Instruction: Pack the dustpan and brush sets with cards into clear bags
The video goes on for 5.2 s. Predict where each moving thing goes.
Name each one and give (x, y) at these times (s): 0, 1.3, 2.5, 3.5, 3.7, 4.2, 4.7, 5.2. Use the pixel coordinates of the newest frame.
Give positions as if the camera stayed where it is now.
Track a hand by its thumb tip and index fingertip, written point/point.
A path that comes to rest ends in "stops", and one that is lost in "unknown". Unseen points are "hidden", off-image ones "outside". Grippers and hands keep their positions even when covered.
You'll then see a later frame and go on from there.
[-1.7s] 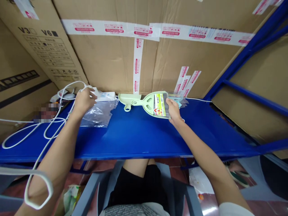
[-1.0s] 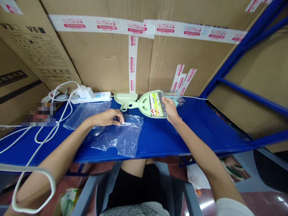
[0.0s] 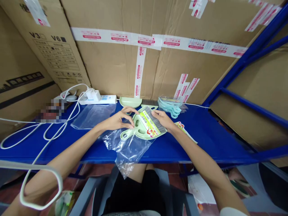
green dustpan and brush set with card: (146, 124) (142, 121) (144, 108) (144, 111) (144, 110) (146, 108) (163, 100) (174, 97)
clear plastic bag: (127, 146) (132, 131) (146, 111) (142, 113) (143, 112) (146, 111) (161, 103) (173, 100)
left hand: (135, 129)/(134, 128) (129, 106)/(129, 105) (123, 101)/(124, 105) (124, 102)/(125, 106) unknown
right hand: (150, 112)/(148, 116) (151, 111)/(149, 114) (166, 104)/(164, 104) (149, 120)/(148, 106) (149, 118)/(149, 107) (159, 104)/(161, 104) (171, 99)/(172, 95) (175, 92)/(172, 94)

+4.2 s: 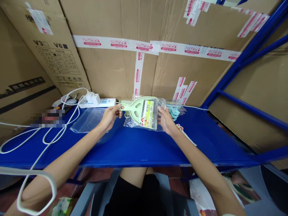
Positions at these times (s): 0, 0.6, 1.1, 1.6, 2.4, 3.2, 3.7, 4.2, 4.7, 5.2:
green dustpan and brush set with card: (143, 112) (159, 103) (171, 100) (165, 104) stops
clear plastic bag: (144, 114) (159, 106) (171, 103) stops
light green dustpan: (126, 102) (126, 102) (126, 102) (126, 102) (126, 102) (128, 105) (129, 106) (139, 115) (140, 120) (141, 120)
green hand brush with gray bristles: hidden hidden (147, 110) (147, 110) (147, 110) (148, 112) (159, 104) (164, 118) (164, 120) (182, 101)
left hand: (122, 105)/(123, 109) (128, 109)/(129, 112) (128, 109)/(129, 113) (128, 109)/(129, 114) (128, 112)/(130, 116) (128, 113)/(129, 117) (130, 117)/(128, 120) (129, 123)/(127, 124) (127, 122)/(128, 122) (127, 124)/(130, 122)
right hand: (156, 107)/(160, 107) (169, 102)/(169, 98) (173, 95)/(170, 97) unknown

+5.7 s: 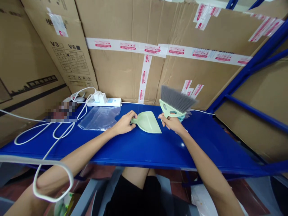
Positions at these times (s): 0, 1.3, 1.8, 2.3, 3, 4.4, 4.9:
light green dustpan: (148, 122) (151, 136) (151, 139) (152, 137) (128, 144) (143, 124) (142, 128)
green hand brush with gray bristles: (174, 106) (168, 132) (158, 148) (153, 137) (129, 141) (144, 122) (143, 125)
left hand: (132, 124)/(136, 120) (134, 130)/(139, 122) (142, 131)/(144, 124) (141, 127)/(141, 125) (137, 116)/(136, 112) (140, 119)/(138, 117) (142, 119)/(139, 122)
right hand: (158, 115)/(159, 118) (166, 114)/(166, 105) (141, 132)/(134, 129) (154, 121)/(151, 118) (146, 126)/(141, 132) (150, 119)/(150, 120) (148, 120)/(150, 124)

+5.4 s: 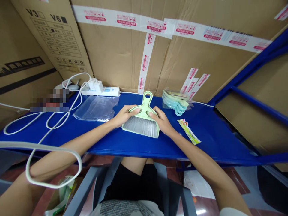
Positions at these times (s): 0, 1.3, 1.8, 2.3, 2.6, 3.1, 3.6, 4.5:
light green dustpan: (142, 121) (145, 133) (142, 129) (140, 121) (144, 121) (147, 116) (148, 115) (148, 125)
green hand brush with gray bristles: (143, 118) (146, 130) (143, 126) (139, 118) (143, 119) (146, 114) (147, 114) (147, 123)
yellow-green printed card: (189, 132) (189, 132) (189, 132) (189, 132) (189, 132) (194, 132) (199, 133) (168, 117)
left hand: (142, 110)/(140, 114) (148, 120)/(143, 126) (145, 115)/(143, 120) (133, 112)/(135, 106) (131, 112)/(135, 110) (132, 112)/(136, 112) (135, 113)/(139, 114) (137, 116)/(143, 117)
right hand: (149, 112)/(154, 116) (150, 112)/(155, 119) (159, 106)/(158, 115) (181, 125)/(182, 116) (184, 126)/(181, 116) (181, 122)/(178, 112) (179, 119)/(176, 113) (166, 121)/(169, 114)

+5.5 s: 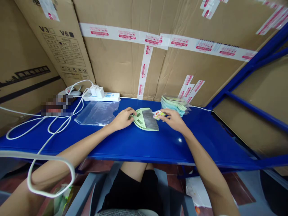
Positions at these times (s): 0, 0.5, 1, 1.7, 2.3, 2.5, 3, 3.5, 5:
light green dustpan: (145, 119) (146, 124) (146, 124) (146, 123) (146, 123) (146, 122) (150, 122) (151, 121) (157, 113)
green hand brush with gray bristles: (144, 119) (143, 123) (143, 123) (143, 123) (143, 123) (144, 122) (146, 121) (147, 121) (155, 112)
yellow-green printed card: (158, 115) (150, 123) (151, 123) (151, 123) (150, 123) (151, 123) (154, 122) (156, 120) (165, 114)
clear plastic bag: (97, 113) (97, 113) (97, 113) (97, 113) (97, 113) (97, 113) (97, 113) (97, 113) (115, 118)
left hand: (131, 118)/(137, 116) (132, 119)/(138, 119) (132, 119)/(138, 119) (136, 119)/(138, 117) (134, 119)/(139, 116) (136, 119)/(139, 117) (139, 119)/(140, 118) (140, 119)/(140, 117) (123, 115)/(124, 112)
right hand: (159, 116)/(157, 112) (152, 128)/(149, 121) (151, 134)/(147, 121) (151, 135)/(148, 118) (151, 132)/(147, 116) (152, 118)/(151, 110) (154, 114)/(156, 110) (154, 115)/(152, 112) (165, 108)/(164, 104)

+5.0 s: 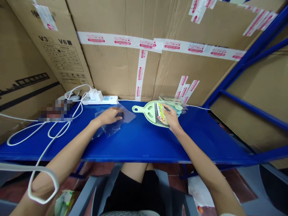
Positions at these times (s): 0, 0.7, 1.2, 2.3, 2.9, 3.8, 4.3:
light green dustpan: (155, 113) (157, 118) (144, 135) (150, 114) (149, 114) stops
green hand brush with gray bristles: (153, 113) (154, 119) (141, 136) (148, 113) (146, 114) stops
yellow-green printed card: (162, 114) (162, 116) (149, 128) (158, 114) (156, 113) (154, 113) (153, 114)
clear plastic bag: (113, 121) (128, 137) (133, 140) (144, 114) (142, 113) stops
left hand: (122, 117)/(123, 114) (134, 122)/(135, 123) (142, 127)/(142, 128) (134, 110)/(134, 112) (132, 110)/(133, 112) stops
right hand: (161, 109)/(161, 105) (161, 110)/(158, 106) (147, 120)/(143, 117) (161, 108)/(160, 103) (152, 117)/(156, 102) (152, 116)/(156, 101) (150, 118)/(152, 106)

